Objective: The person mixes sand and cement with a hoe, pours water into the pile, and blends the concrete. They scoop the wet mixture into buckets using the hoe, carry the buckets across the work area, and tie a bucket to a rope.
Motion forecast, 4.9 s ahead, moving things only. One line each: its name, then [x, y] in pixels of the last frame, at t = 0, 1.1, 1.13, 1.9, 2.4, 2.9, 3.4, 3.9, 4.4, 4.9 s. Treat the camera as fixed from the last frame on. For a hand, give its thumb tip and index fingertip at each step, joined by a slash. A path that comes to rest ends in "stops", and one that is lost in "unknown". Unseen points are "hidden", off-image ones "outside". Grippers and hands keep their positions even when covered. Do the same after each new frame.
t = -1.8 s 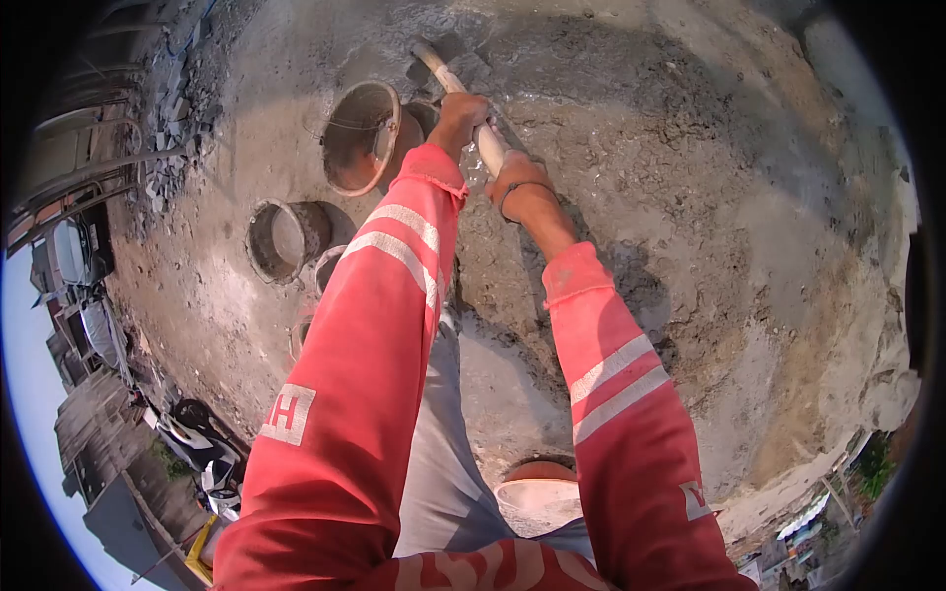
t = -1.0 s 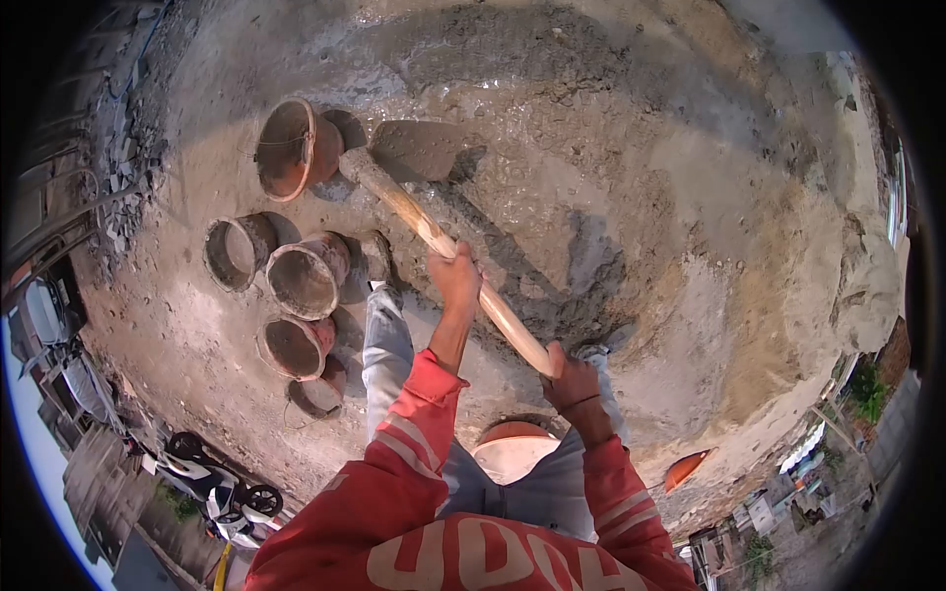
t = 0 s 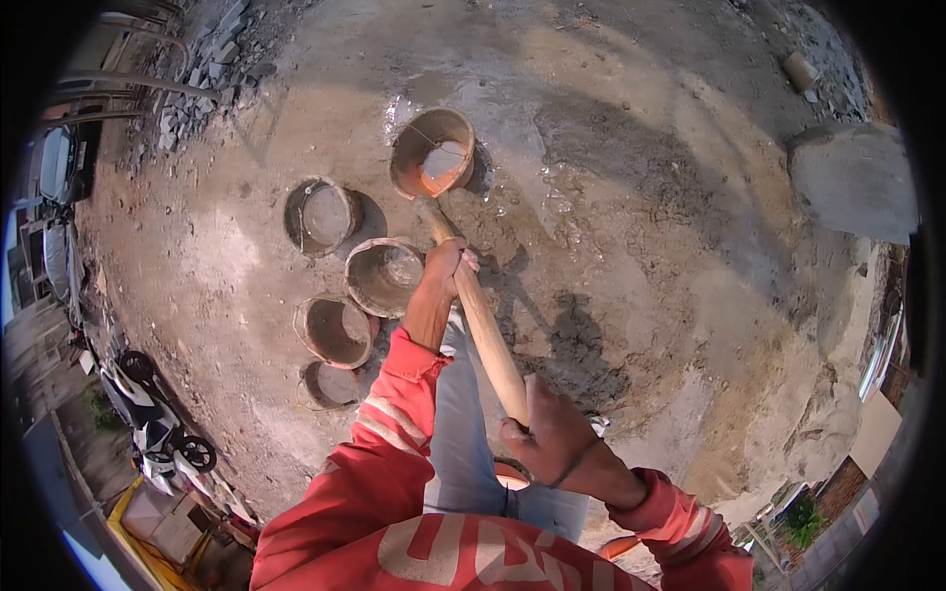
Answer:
wooden-handled hoe: [470, 295] [546, 256] [557, 272] [512, 324] [436, 204] [539, 174] [599, 348] [543, 379] [409, 345] [441, 322]
left hand: [465, 241]/[462, 243] [558, 244]/[548, 242] [565, 269]/[557, 270] [518, 273]/[514, 275] [446, 174]/[443, 178] [543, 171]/[534, 172] [595, 342]/[590, 342] [555, 340]/[551, 342] [403, 320]/[402, 321] [448, 305]/[437, 304]
right hand: [506, 425]/[529, 401] [555, 379]/[569, 360] [561, 392]/[574, 375] [517, 446]/[536, 431] [488, 331]/[500, 312] [545, 263]/[555, 251] [607, 433]/[619, 420] [528, 446]/[547, 435] [501, 449]/[513, 429] [520, 408]/[524, 385]

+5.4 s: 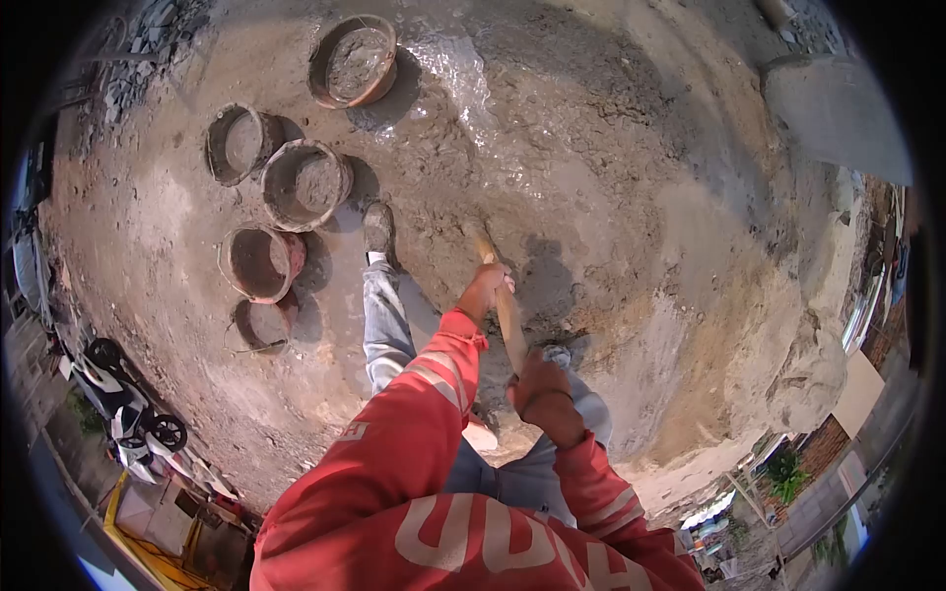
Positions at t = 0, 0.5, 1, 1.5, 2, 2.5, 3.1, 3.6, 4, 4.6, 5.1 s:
wooden-handled hoe: [500, 288] [334, 266] [295, 227] [402, 15] [466, 122] [312, 238] [290, 235] [505, 232] [550, 335] [285, 352] [263, 314]
left hand: [507, 269]/[505, 272] [360, 221]/[357, 224] [284, 201]/[283, 206] [367, 254]/[362, 243] [349, 307]/[347, 298] [346, 238]/[366, 239] [272, 207]/[268, 212] [512, 221]/[512, 227] [552, 299]/[551, 302] [301, 297]/[303, 301] [242, 301]/[241, 304]
right hand: [515, 382]/[535, 365] [340, 422]/[362, 389] [400, 321]/[405, 303] [418, 94]/[444, 116] [510, 147]/[527, 183] [335, 279]/[359, 286] [405, 317]/[410, 291] [529, 333]/[543, 313] [562, 412]/[576, 392] [311, 482]/[315, 454] [366, 336]/[359, 315]

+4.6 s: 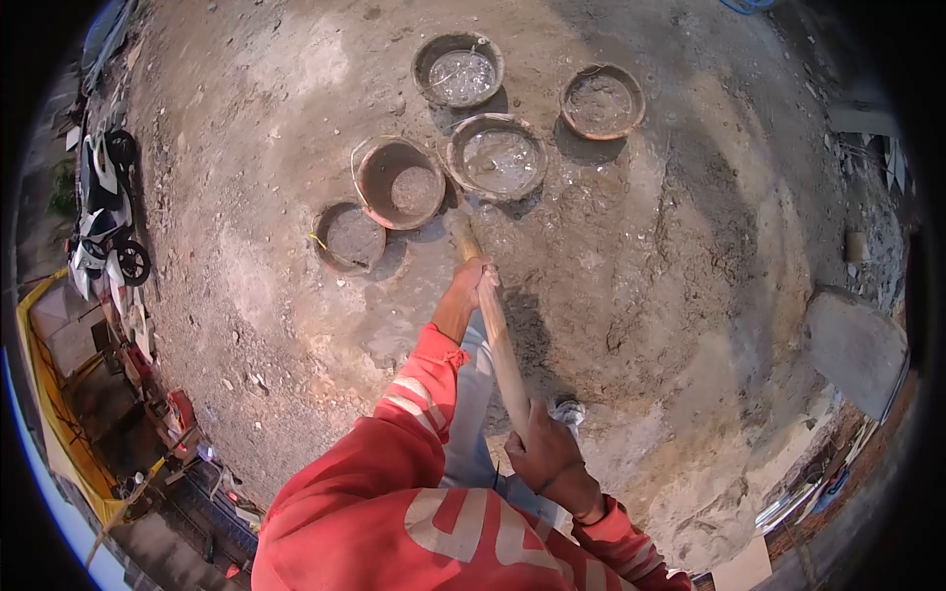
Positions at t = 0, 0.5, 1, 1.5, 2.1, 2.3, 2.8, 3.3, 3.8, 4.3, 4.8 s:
wooden-handled hoe: [491, 303] [419, 241] [496, 415] [471, 311] [576, 368] [616, 400] [501, 334] [583, 337] [554, 364] [527, 327] [613, 382]
left hand: [490, 257]/[486, 261] [407, 214]/[403, 216] [473, 382]/[473, 386] [456, 290]/[455, 292] [573, 341]/[570, 341] [616, 382]/[614, 381] [496, 314]/[491, 316] [585, 321]/[583, 322] [577, 371]/[567, 368] [517, 303]/[517, 305] [632, 396]/[624, 392]
right hand: [515, 438]/[534, 413] [502, 320]/[507, 300] [589, 469]/[589, 457] [531, 344]/[525, 333] [599, 435]/[607, 422] [632, 476]/[642, 463] [565, 378]/[562, 365] [615, 400]/[619, 386] [618, 437]/[622, 424] [569, 376]/[570, 364] [641, 465]/[648, 454]

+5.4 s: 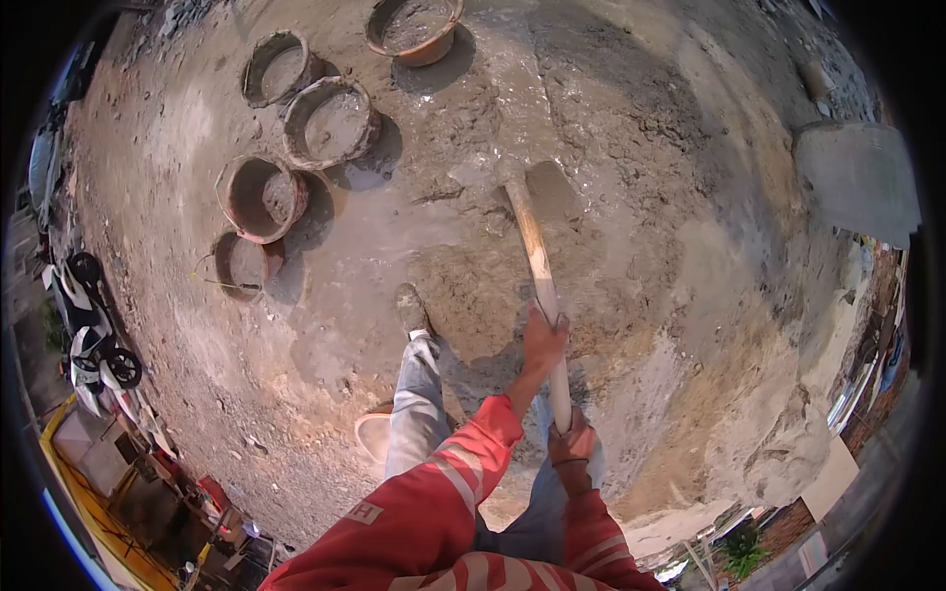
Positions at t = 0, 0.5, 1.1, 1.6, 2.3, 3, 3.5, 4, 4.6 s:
wooden-handled hoe: [541, 273] [516, 89] [579, 305] [425, 260] [249, 231] [520, 305] [431, 267] [236, 233] [299, 258]
left hand: [565, 315]/[539, 305] [393, 356]/[389, 348] [601, 333]/[608, 339] [455, 239]/[459, 249] [240, 209]/[239, 212] [524, 280]/[524, 284] [464, 245]/[462, 252] [241, 203]/[244, 207] [217, 294]/[225, 289]
right hand: [553, 425]/[566, 411] [541, 170]/[554, 159] [600, 385]/[612, 372] [421, 355]/[451, 343] [353, 298]/[357, 269] [567, 385]/[576, 355] [427, 370]/[455, 335] [317, 368]/[321, 328] [415, 382]/[419, 362]

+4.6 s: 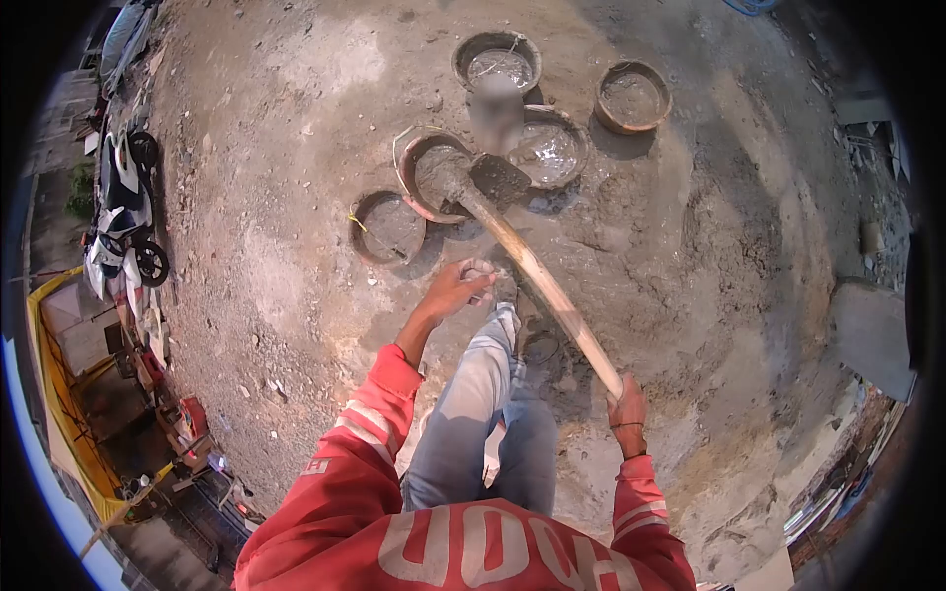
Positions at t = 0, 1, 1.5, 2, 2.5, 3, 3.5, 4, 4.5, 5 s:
reddish bucket with pale handle: [439, 177] [439, 177] [444, 177] [430, 168] [438, 161] [414, 66] [302, 17] [240, 10] [218, 5] outside
bucket with yellow handle: [387, 228] [388, 228] [390, 236] [388, 239] [321, 314] [254, 273] [225, 156] [186, 114] [171, 94] [165, 60]
left hand: [492, 279]/[489, 275] [353, 213]/[364, 212] [355, 241]/[357, 254] [340, 252]/[336, 262] [261, 271]/[263, 284] [194, 221]/[195, 226] [166, 175]/[170, 173] [140, 125]/[143, 122] [137, 98]/[139, 96] [141, 57]/[142, 56]
right hand: [609, 395]/[621, 382] [391, 160]/[405, 161] [439, 176]/[439, 181] [421, 145]/[425, 158] [418, 120]/[423, 130] [379, 25]/[381, 33] outside outside outside outside

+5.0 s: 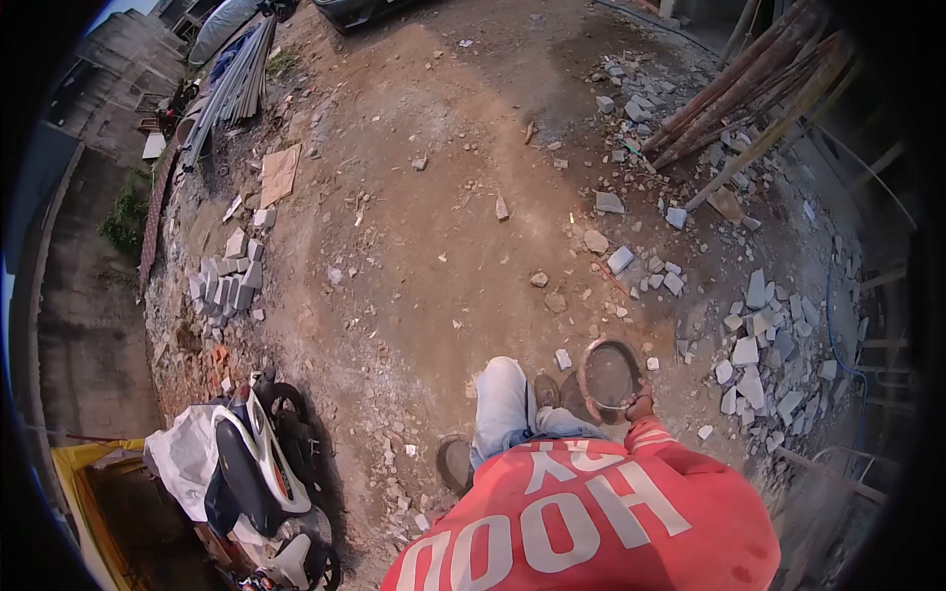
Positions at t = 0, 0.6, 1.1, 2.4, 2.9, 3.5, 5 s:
reddish bucket with pale handle: [609, 377] [558, 187] [551, 94] outside [682, 20] [701, 46] hidden
bucket with yellow handle: [457, 462] [411, 189] [428, 60] outside outside outside hidden
left hand: [430, 492]/[443, 502] [370, 227]/[375, 235] [389, 66]/[390, 71] outside outside outside outside
right hand: [643, 376]/[637, 382] [585, 186]/[580, 192] [570, 94]/[565, 97] [634, 1]/outside [688, 20]/[683, 17] [705, 42]/[708, 49] outside

